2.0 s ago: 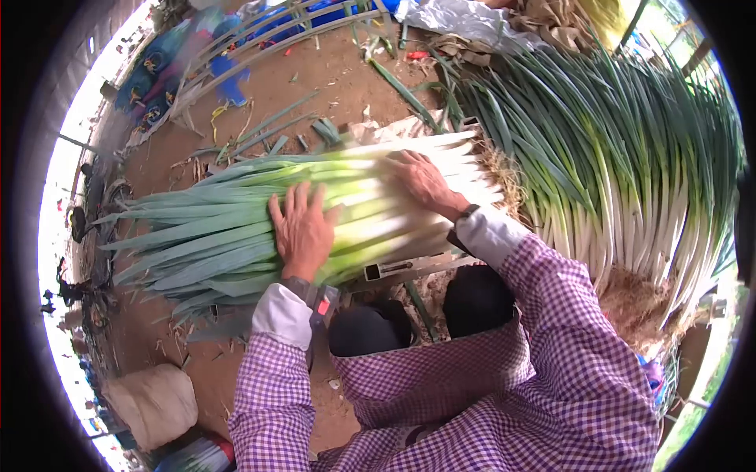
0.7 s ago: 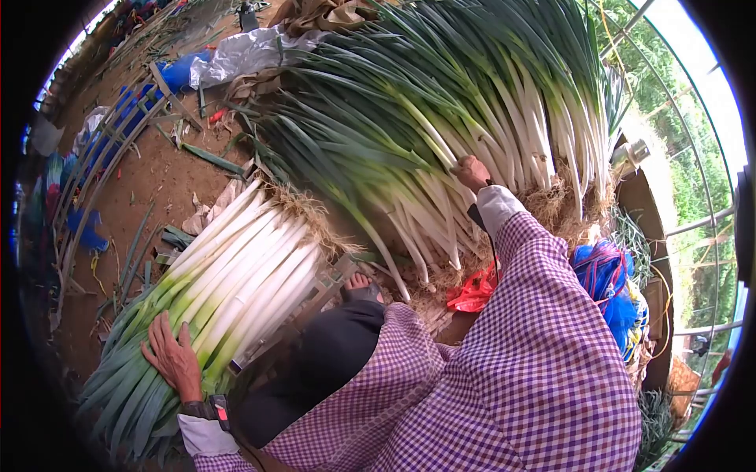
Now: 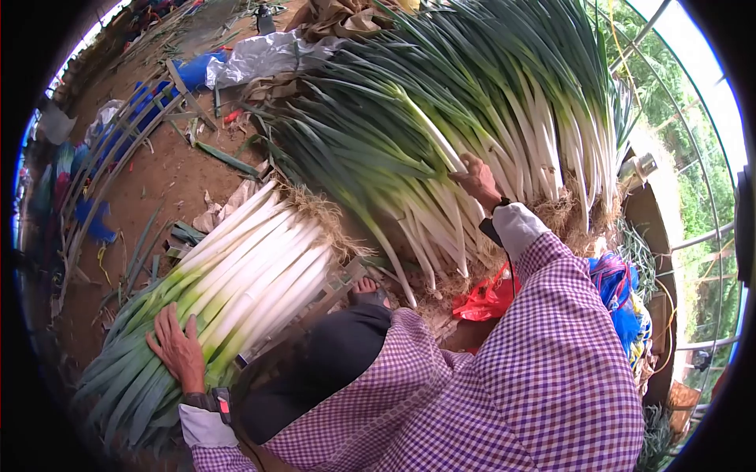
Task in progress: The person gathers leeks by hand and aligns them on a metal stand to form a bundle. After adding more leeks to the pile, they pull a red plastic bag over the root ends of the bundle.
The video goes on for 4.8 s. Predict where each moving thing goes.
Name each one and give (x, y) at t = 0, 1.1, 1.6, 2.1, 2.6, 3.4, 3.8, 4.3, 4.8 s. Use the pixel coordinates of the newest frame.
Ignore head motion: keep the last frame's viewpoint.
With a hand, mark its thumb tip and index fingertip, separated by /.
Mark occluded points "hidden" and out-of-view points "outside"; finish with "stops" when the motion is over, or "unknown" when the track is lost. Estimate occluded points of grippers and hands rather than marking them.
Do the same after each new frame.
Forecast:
long leek with green leaves: (413, 109) (72, 218) (163, 285) (165, 286) (166, 287) (185, 274) hidden hidden hidden
left hand: (188, 320)/(169, 306) (192, 319)/(169, 307) (192, 320)/(168, 307) (192, 323)/(168, 307) (155, 308)/(145, 286) (172, 316)/(153, 304) (169, 317)/(151, 302) (174, 317)/(158, 298) (172, 318)/(157, 299)
right hand: (449, 175)/(459, 161) (156, 239)/(146, 214) (241, 240)/(231, 233) (245, 235)/(236, 232) (244, 237)/(237, 234) (247, 242)/(234, 234) (249, 253)/(241, 229) (305, 218)/(297, 190) (483, 183)/(483, 177)

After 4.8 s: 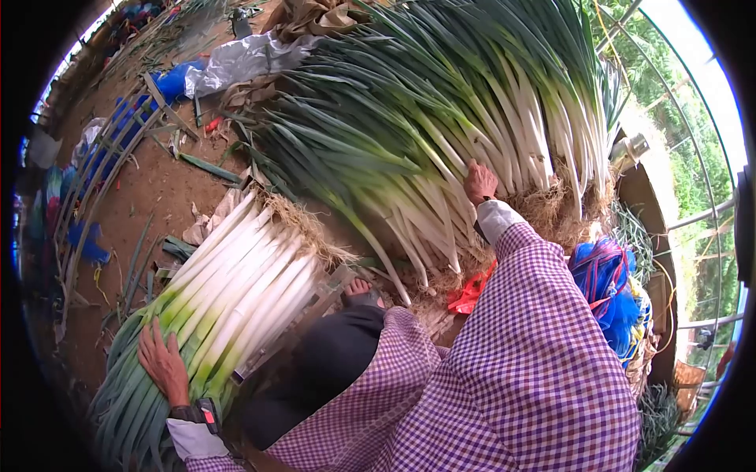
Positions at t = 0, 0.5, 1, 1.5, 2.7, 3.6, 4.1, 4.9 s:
long leek with green leaves: (422, 132) (389, 125) (304, 138) (65, 279) (133, 326) stops
left hand: (169, 338)/(151, 321) (169, 338)/(151, 321) (171, 335)/(152, 320) (173, 336)/(152, 322) (163, 342)/(149, 337) (126, 317)/(126, 321) (87, 336)/(78, 333) (126, 336)/(123, 335)
right hand: (470, 176)/(470, 169) (417, 205)/(413, 194) (359, 227)/(356, 212) (169, 269)/(154, 233) (198, 271)/(196, 260) stops

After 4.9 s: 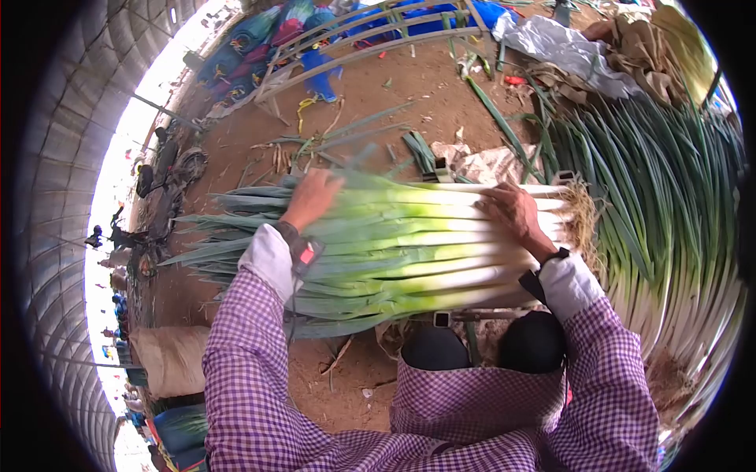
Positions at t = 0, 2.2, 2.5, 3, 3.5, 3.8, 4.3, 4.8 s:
thick leek with bushy roots: hidden (736, 279) (734, 282) (727, 255) (706, 239) (695, 219) (664, 196) (625, 138)
left hand: (337, 182)/(330, 177) (382, 203)/(376, 186) (370, 206)/(371, 190) (383, 203)/(377, 185) (384, 202)/(378, 184) (390, 205)/(383, 186) (392, 205)/(383, 186) (397, 208)/(386, 187)
right hand: (480, 206)/(481, 195) (692, 303)/(701, 298) (700, 335)/(710, 328) (704, 334)/(706, 332) (670, 319)/(676, 308) (677, 277)/(668, 274) (656, 234)/(649, 234) (626, 238)/(626, 197)

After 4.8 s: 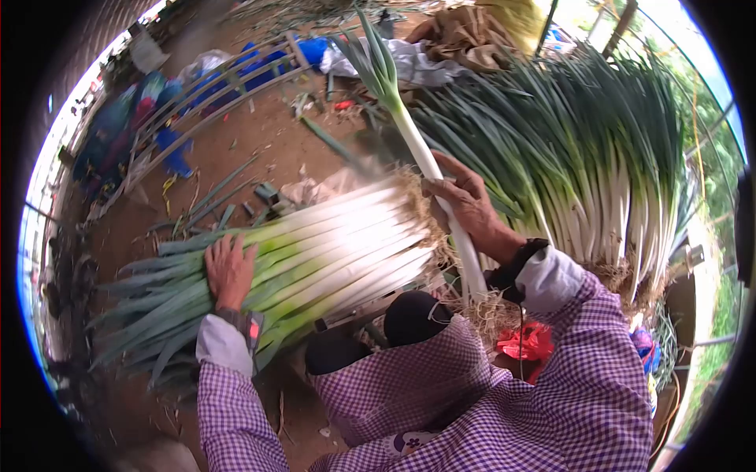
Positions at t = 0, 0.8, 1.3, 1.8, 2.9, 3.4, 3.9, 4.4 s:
thick leek with bushy roots: (399, 112) (240, 224) (259, 216) (239, 223) (251, 225) (234, 230) (227, 233) (247, 226)
left hand: (252, 248)/(239, 235) (253, 251)/(239, 236) (254, 249)/(241, 232) (255, 250)/(240, 235) (239, 238)/(236, 232) (232, 234)/(225, 227) (190, 252)/(187, 256) (199, 238)/(196, 232)
right hand: (428, 186)/(424, 157) (315, 208)/(303, 194) (326, 206)/(315, 192) (328, 204)/(321, 198) (330, 203)/(325, 201) (301, 223)/(294, 206) stops

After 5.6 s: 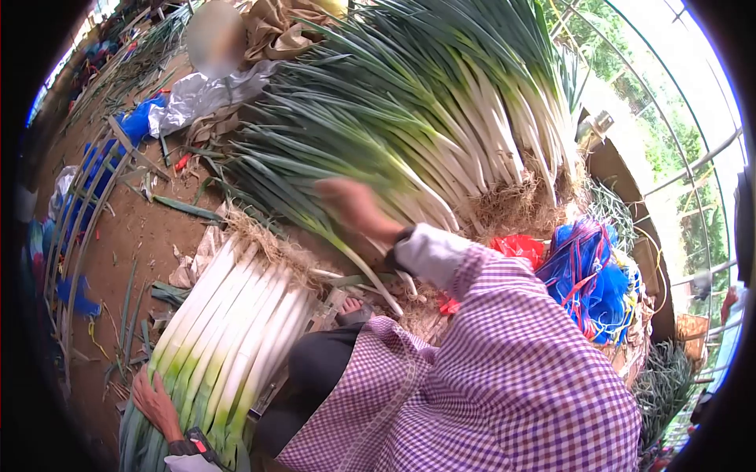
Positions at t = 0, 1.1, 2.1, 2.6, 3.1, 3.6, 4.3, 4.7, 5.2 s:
long leek with green leaves: hidden (438, 105) (165, 221) (136, 360) (147, 346) (148, 342) (154, 339) (146, 352) (149, 355)
right hand: (326, 194)/(319, 187) (464, 168)/(464, 173) (256, 308)/(235, 257) (164, 322)/(149, 313) (172, 310)/(161, 306) (180, 293)/(170, 286) (188, 291)/(185, 286) (181, 303)/(176, 294) (175, 312)/(176, 306)

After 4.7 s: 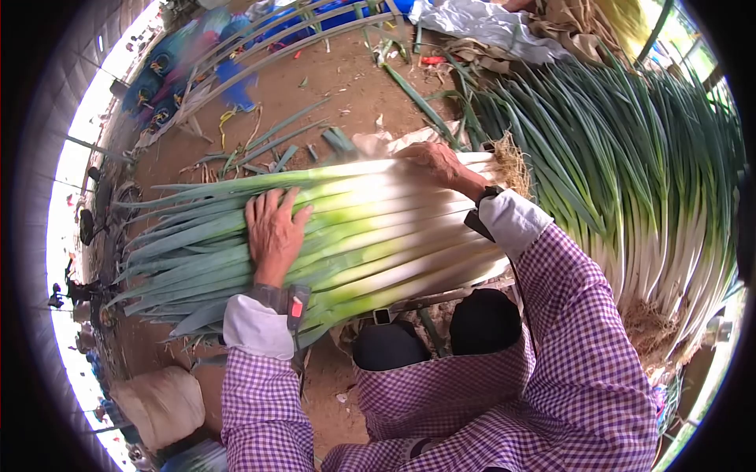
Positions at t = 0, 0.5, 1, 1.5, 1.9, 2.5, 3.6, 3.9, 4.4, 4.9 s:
long leek with green leaves: (310, 176) (309, 181) (289, 183) (286, 185) (288, 186) (321, 179) (337, 181) hidden hidden hidden
left hand: (307, 210)/(293, 188) (307, 211)/(293, 190) (301, 208)/(288, 193) (242, 182)/(250, 173) (252, 188)/(251, 187) (283, 177)/(281, 167) (312, 185)/(304, 173) (336, 248)/(328, 213) (342, 278)/(333, 245) (342, 278)/(338, 249)
right hand: (398, 170)/(395, 158) (384, 171)/(384, 166) (386, 172)/(386, 167) (383, 171)/(386, 167) (383, 170)/(386, 168) (390, 169)/(387, 166) (428, 233)/(430, 192) (429, 232)/(432, 192) (428, 232)/(430, 194) (381, 241)/(381, 200)

